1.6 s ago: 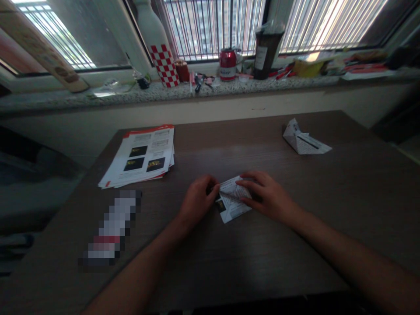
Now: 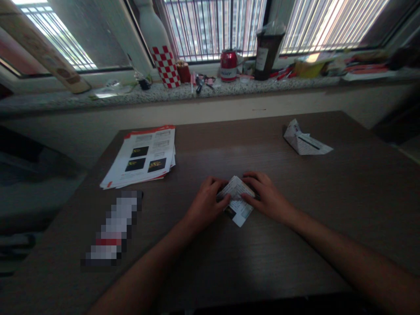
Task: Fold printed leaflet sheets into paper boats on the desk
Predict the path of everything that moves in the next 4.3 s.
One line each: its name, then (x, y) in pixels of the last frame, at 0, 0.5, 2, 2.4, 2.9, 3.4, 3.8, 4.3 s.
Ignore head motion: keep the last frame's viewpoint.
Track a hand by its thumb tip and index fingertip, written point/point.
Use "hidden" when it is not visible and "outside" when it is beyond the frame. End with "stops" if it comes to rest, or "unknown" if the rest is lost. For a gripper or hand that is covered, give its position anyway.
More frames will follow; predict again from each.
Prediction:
left hand: (229, 195)/(230, 184) (230, 189)/(227, 190) (225, 187)/(229, 183) (228, 186)/(228, 183) (224, 183)/(225, 180) (225, 183)/(226, 181) (223, 186)/(225, 185) (222, 186)/(223, 186)
right hand: (243, 195)/(239, 181) (245, 190)/(243, 180) (250, 182)/(247, 184) (250, 182)/(246, 184) (254, 178)/(247, 181) (253, 180)/(249, 183) (245, 196)/(236, 188) (244, 198)/(232, 189)

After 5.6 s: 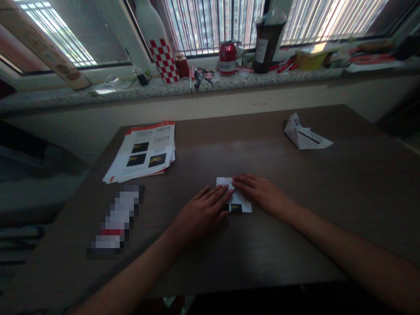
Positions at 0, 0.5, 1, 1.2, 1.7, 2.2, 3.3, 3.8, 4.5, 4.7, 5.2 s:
left hand: (227, 214)/(235, 194) (228, 216)/(234, 194) (228, 216)/(234, 194) (228, 216)/(233, 194) (226, 213)/(231, 193) (223, 189)/(224, 178) (225, 183)/(224, 181) (223, 183)/(222, 180) stops
right hand: (243, 193)/(230, 184) (244, 193)/(229, 183) (244, 194)/(229, 183) (243, 195)/(230, 182) (241, 200)/(230, 184) (235, 193)/(228, 189) (242, 185)/(240, 179) (246, 178)/(241, 179) (247, 177)/(242, 182) (248, 176)/(246, 182) (241, 188)/(234, 176)

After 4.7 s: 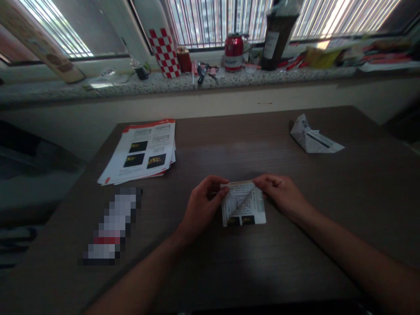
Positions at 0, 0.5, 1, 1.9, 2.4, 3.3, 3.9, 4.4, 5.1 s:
printed leaflet folded into a small square: (243, 203) (236, 200) (231, 200) (233, 199) (234, 198) (228, 202) (236, 200) (241, 199) (244, 202)
left hand: (228, 188)/(228, 185) (224, 187)/(224, 183) (220, 186)/(221, 184) (233, 220)/(236, 200) (229, 227)/(234, 200) (214, 222)/(218, 202) (223, 204)/(227, 191) (228, 185)/(233, 176) (231, 185)/(229, 184)
right hand: (253, 181)/(251, 187) (246, 193)/(238, 180) (244, 205)/(231, 189) (243, 206)/(230, 190) (244, 205)/(231, 186) (244, 204)/(236, 191) (243, 196)/(240, 176) (247, 194)/(248, 177) (253, 183)/(252, 188)

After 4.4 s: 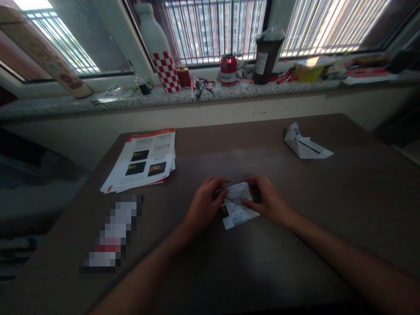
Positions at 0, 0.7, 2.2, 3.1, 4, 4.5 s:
printed leaflet folded into a small square: (238, 205) (240, 208) (249, 204) stops
left hand: (226, 191)/(230, 183) (228, 191)/(227, 190) (244, 223)/(249, 202) (243, 220)/(247, 200) (243, 219)/(250, 203) (248, 225)/(255, 205)
right hand: (244, 200)/(245, 183) (249, 189)/(249, 194) (251, 186)/(250, 187) (251, 185)/(249, 186) (251, 185)/(253, 188) (256, 195)/(249, 187)

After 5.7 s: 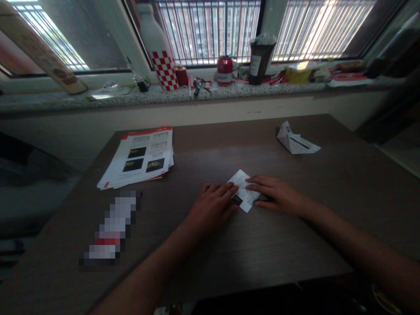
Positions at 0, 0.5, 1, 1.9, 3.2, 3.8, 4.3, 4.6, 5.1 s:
printed leaflet folded into a small square: (243, 191) (241, 190) (241, 187) (240, 183) (238, 195) (240, 200) stops
left hand: (236, 207)/(239, 188) (231, 204)/(233, 189) (229, 199)/(232, 191) (223, 185)/(223, 184) (217, 194)/(222, 192) (225, 205)/(225, 198) (226, 203)/(234, 198) (223, 202)/(235, 199) (225, 199)/(234, 194)
right hand: (257, 204)/(245, 189) (253, 199)/(244, 190) (258, 195)/(247, 189) (256, 180)/(251, 178) (255, 189)/(249, 187) (256, 195)/(244, 192) (253, 209)/(245, 200) (245, 195)/(241, 192) (241, 199)/(241, 192)

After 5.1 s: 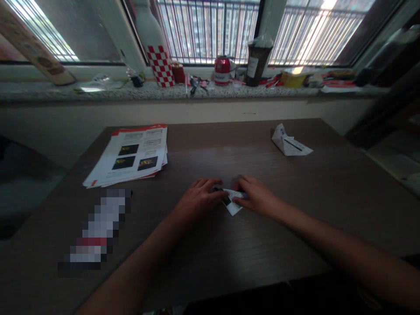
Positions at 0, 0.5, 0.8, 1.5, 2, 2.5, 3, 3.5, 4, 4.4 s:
printed leaflet folded into a small square: (232, 199) (234, 192) (233, 184) (230, 195) (230, 196) (228, 194) (226, 193) (225, 194) (222, 195) (222, 196)
left hand: (219, 200)/(228, 194) (220, 197)/(228, 189) (229, 195)/(223, 188) (220, 188)/(225, 185) (225, 190)/(225, 185) (223, 188)/(224, 184) (220, 187)/(222, 183) stops
right hand: (235, 199)/(236, 193) (238, 193)/(240, 189) (236, 184)/(244, 182) (238, 184)/(236, 178) (239, 183)/(240, 182) (239, 183)/(238, 180) (242, 181)/(238, 179) (241, 182)/(238, 181) (237, 184)/(236, 184) (236, 202)/(227, 188)

